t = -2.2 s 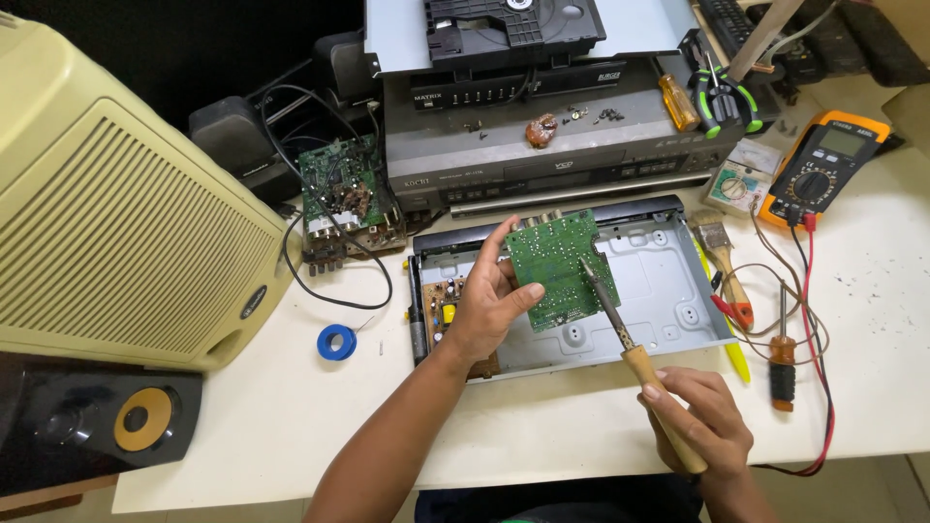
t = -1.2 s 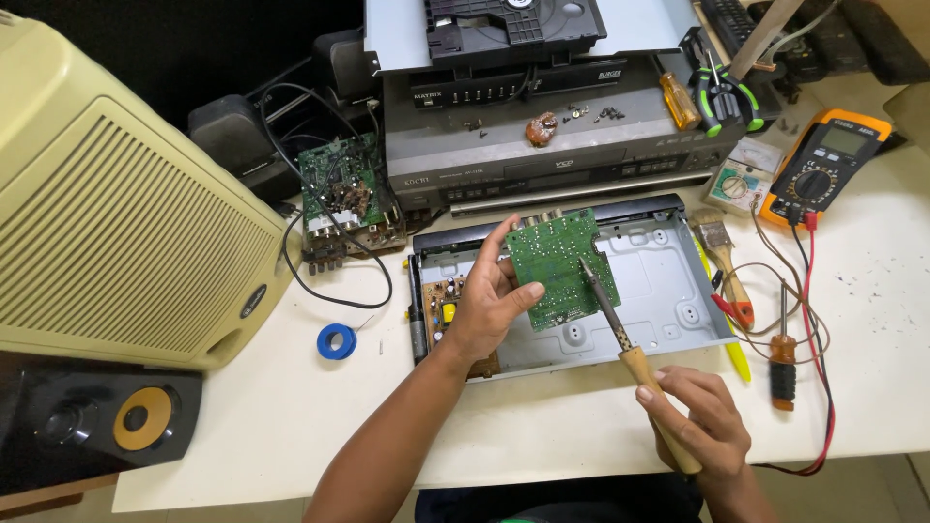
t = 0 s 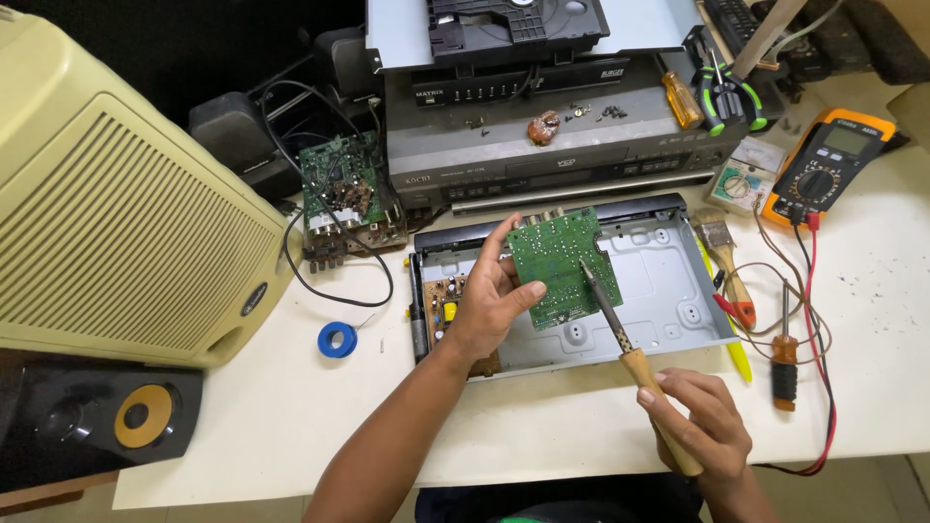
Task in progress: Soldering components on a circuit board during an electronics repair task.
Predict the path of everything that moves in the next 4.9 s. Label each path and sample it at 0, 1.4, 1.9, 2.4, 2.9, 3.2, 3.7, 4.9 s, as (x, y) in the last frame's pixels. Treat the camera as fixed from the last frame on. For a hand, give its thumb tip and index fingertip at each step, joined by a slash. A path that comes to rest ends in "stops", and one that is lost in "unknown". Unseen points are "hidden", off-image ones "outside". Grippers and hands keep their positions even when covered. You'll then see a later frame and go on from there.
soldering iron with wooden handle: (639, 368) (634, 369) (646, 373) (640, 375) (641, 376) (699, 380) (753, 396) hidden
right hand: (648, 399)/(645, 391) (645, 402)/(642, 393) (656, 403)/(654, 397) (648, 408)/(647, 398) (648, 406)/(651, 399) (689, 413)/(709, 406) (740, 427)/(768, 418) unknown

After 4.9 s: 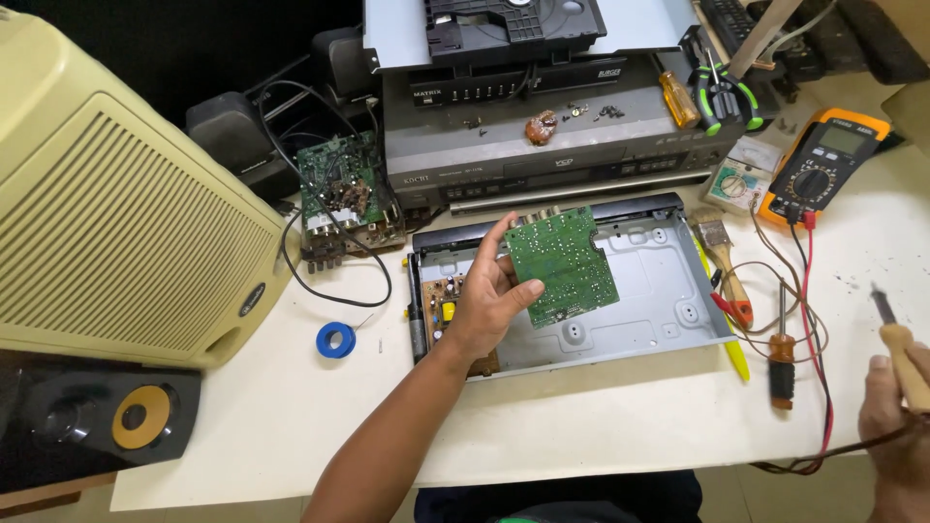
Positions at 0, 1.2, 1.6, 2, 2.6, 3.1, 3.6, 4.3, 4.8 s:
soldering iron with wooden handle: hidden (649, 369) (650, 370) (651, 371) (645, 372) (641, 370) (646, 378) (642, 367) (723, 378)

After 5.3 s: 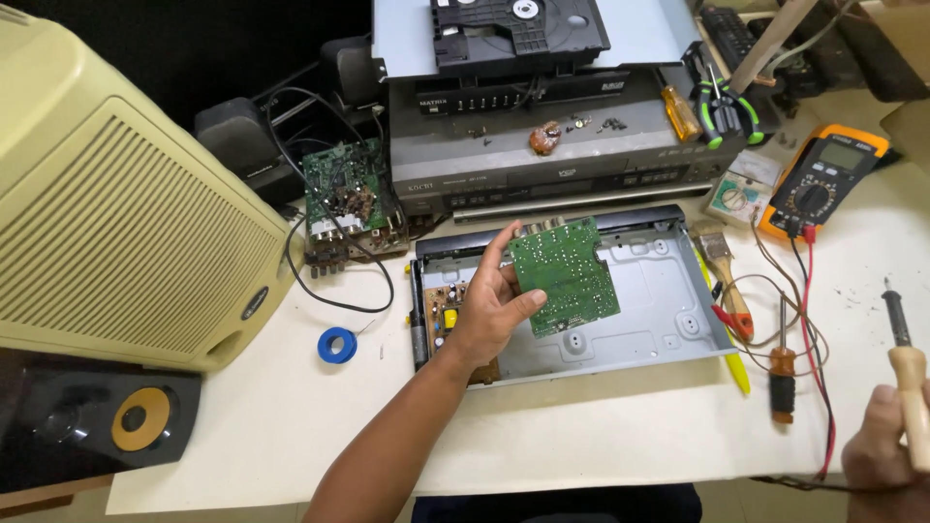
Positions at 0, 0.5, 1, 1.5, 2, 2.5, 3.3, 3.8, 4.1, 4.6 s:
soldering iron with wooden handle: (911, 381) (661, 370) (647, 362) (641, 362) (642, 362) (642, 363) (667, 366) (683, 368) (657, 360) (647, 358)
right hand: (885, 376)/(890, 391) (659, 401)/(687, 378) (644, 394)/(670, 374) (639, 394)/(660, 379) stops

